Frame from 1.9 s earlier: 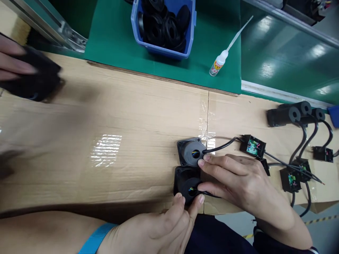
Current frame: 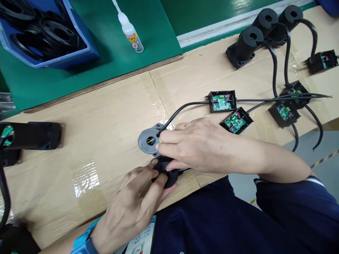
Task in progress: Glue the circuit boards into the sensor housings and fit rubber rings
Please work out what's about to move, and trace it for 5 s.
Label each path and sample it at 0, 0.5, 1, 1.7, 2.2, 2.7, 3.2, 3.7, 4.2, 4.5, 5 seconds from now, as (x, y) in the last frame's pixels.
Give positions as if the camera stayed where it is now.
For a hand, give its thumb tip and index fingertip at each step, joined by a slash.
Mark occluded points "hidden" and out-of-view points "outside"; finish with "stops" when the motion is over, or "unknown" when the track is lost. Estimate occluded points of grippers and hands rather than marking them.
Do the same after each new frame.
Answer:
black sensor housing with cable and driver box: (166, 171) (165, 169) (163, 166) (159, 171) (161, 173) (163, 173) (163, 171) (165, 171) (164, 170) (163, 170) (157, 165)
black sensor housing with cable and driver box: (151, 140) (151, 140) (151, 137) (151, 133) (151, 138) (148, 142) (149, 140) (151, 140) (154, 139) (154, 138) (151, 135)
left hand: (166, 182)/(164, 175) (159, 184)/(174, 178) (164, 183)/(175, 178) (163, 177)/(154, 144) (161, 204)/(151, 153) (164, 184)/(165, 179) (161, 181)/(174, 177) (160, 174)/(168, 173) (168, 173)/(149, 142) (170, 172)/(145, 140) (163, 169)/(145, 134)
right hand: (166, 164)/(168, 151) (168, 156)/(168, 151) unknown

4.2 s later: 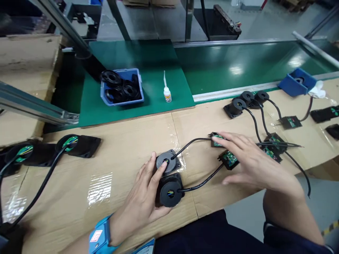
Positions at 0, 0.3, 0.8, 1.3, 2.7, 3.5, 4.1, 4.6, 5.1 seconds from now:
black sensor housing with cable and driver box: (171, 190) (170, 190) (167, 184) (169, 169) hidden hidden hidden hidden hidden
black sensor housing with cable and driver box: (167, 162) (167, 161) (167, 158) (175, 148) hidden hidden hidden hidden hidden
black sensor housing with green circuit board and cable: (32, 154) (32, 154) (32, 154) (32, 154) (32, 154) (32, 154) (30, 160) (98, 157) (160, 165)
black sensor housing with green circuit board and cable: (79, 145) (79, 145) (79, 145) (79, 145) (79, 145) (79, 145) (79, 145) (117, 143) (167, 142)
left hand: (172, 196)/(166, 164) (173, 195)/(163, 161) (169, 190)/(164, 157) (173, 175)/(171, 142) outside outside (10, 170)/(8, 154) (100, 182)/(110, 144) (159, 168)/(161, 150)
right hand: (218, 180)/(212, 140) (227, 167)/(225, 146) (235, 171)/(231, 148) (257, 184)/(267, 166) outside/(167, 253) outside outside (203, 238)/(207, 234) (265, 161)/(263, 152)

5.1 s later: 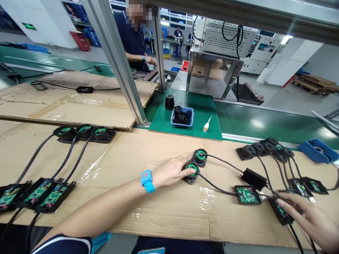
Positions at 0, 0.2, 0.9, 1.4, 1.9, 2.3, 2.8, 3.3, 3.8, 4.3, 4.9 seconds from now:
black sensor housing with green circuit board and cable: (191, 171) (190, 172) (190, 172) (190, 172) (190, 172) (190, 170) (189, 178) (186, 183) (186, 183) (186, 187) (186, 189)
black rubber ring: hidden hidden hidden (168, 156) (165, 168) (167, 169) (169, 172) (172, 174) stops
white glue bottle with long nozzle: (206, 127) (206, 127) (206, 127) (215, 131) (227, 185) (224, 167) (225, 157) (215, 163) (235, 168) (223, 173) (222, 175)
left hand: (195, 170)/(195, 160) (180, 131)/(179, 128) (178, 108)/(174, 103) (170, 160)/(164, 163) (172, 173)/(167, 164) (188, 179)/(188, 161) (196, 183)/(193, 166) (191, 189)/(194, 186) (189, 189)/(191, 173) (190, 193)/(186, 189) (189, 196)/(186, 194)
right hand: (280, 202)/(279, 197) (265, 185)/(263, 178) (203, 127)/(207, 123) (212, 126)/(210, 131) (228, 180)/(220, 180) (227, 159)/(221, 161) (229, 151)/(225, 157) (219, 157)/(216, 163) (234, 158)/(234, 169) (214, 171)/(217, 177) (208, 174)/(217, 179)

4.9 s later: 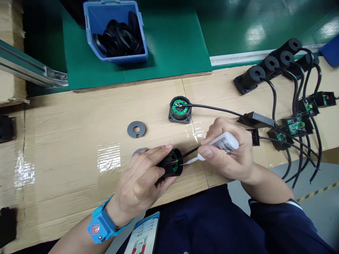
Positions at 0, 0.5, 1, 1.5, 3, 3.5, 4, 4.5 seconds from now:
black sensor housing with green circuit board and cable: (169, 164) (170, 164) (170, 164) (169, 165) (182, 166) stops
black sensor housing with green circuit board and cable: (180, 109) (180, 109) (180, 109) (180, 109) (180, 109) (180, 109) (177, 111) (172, 133)
white glue bottle with long nozzle: (221, 145) (219, 145) (219, 146) (219, 148) (210, 139) (230, 124) (251, 106) (232, 114)
left hand: (174, 171)/(165, 179) (172, 170)/(165, 180) (173, 173)/(165, 181) (177, 172)/(164, 174) (186, 181)/(172, 162) (188, 184)/(176, 160) (185, 119)/(174, 102) (173, 137)/(177, 123)
right hand: (193, 153)/(211, 154) (191, 153)/(209, 154) (190, 156)/(211, 156) (189, 156)/(210, 153) (186, 146)/(207, 146) (219, 113)/(222, 130) (256, 85)/(243, 107) (214, 110)/(218, 120)

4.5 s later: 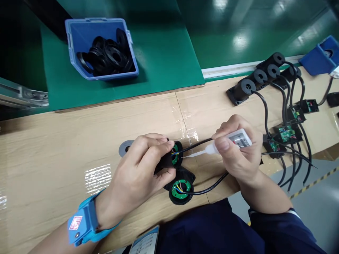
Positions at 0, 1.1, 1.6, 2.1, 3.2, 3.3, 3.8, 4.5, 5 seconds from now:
black sensor housing with green circuit board and cable: (168, 155) (168, 158) (169, 158) (177, 154) (177, 146) stops
black rubber ring: (137, 187) (137, 187) (137, 187) (137, 187) (137, 187) (137, 187) (131, 186) (166, 192) (169, 194)
white glue bottle with long nozzle: (231, 143) (225, 153) (223, 153) (227, 135) (237, 120) (238, 115) (167, 65) (162, 67) (162, 67)
left hand: (170, 158)/(173, 147) (173, 164)/(172, 145) (173, 160)/(178, 147) (183, 165)/(184, 140) (184, 161)/(183, 134) (176, 161)/(174, 128) (122, 196)/(136, 189) (182, 211)/(164, 202) (184, 197)/(168, 204)
right hand: (213, 140)/(217, 146) (195, 160)/(215, 156) (196, 161)/(214, 160) (214, 130)/(220, 139) (241, 106)/(229, 121) (249, 99)/(230, 110) (155, 64)/(167, 58) (210, 201)/(198, 192) (201, 193)/(188, 188)

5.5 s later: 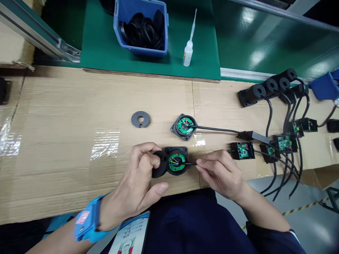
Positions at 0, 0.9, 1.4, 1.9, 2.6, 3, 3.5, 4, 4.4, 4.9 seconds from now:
black sensor housing with green circuit board and cable: (184, 126) (184, 126) (184, 126) (184, 126) (184, 126) (184, 126) (184, 131) (181, 133) stops
black rubber ring: (159, 164) (180, 160) (178, 160) (174, 163) stops
black rubber ring: (141, 119) (141, 119) (141, 119) (141, 119) (141, 119) (141, 119) (141, 119) (141, 119) (141, 119) (146, 125)
left hand: (169, 179)/(161, 169) (181, 179)/(193, 153) (176, 168)/(187, 154) (170, 163)/(179, 148) (170, 162)/(185, 154) (149, 149)/(161, 140) (185, 138)/(190, 123) (183, 140)/(186, 131) (183, 143)/(185, 127) (145, 128)/(158, 120)
right hand: (201, 165)/(199, 165) (197, 176)/(197, 174) (183, 177)/(183, 166) (185, 174)/(181, 164) (186, 174)/(186, 168) (189, 178)/(185, 168) (187, 177)/(184, 166) (201, 150)/(197, 135) (205, 127)/(203, 128) (205, 128)/(205, 129)

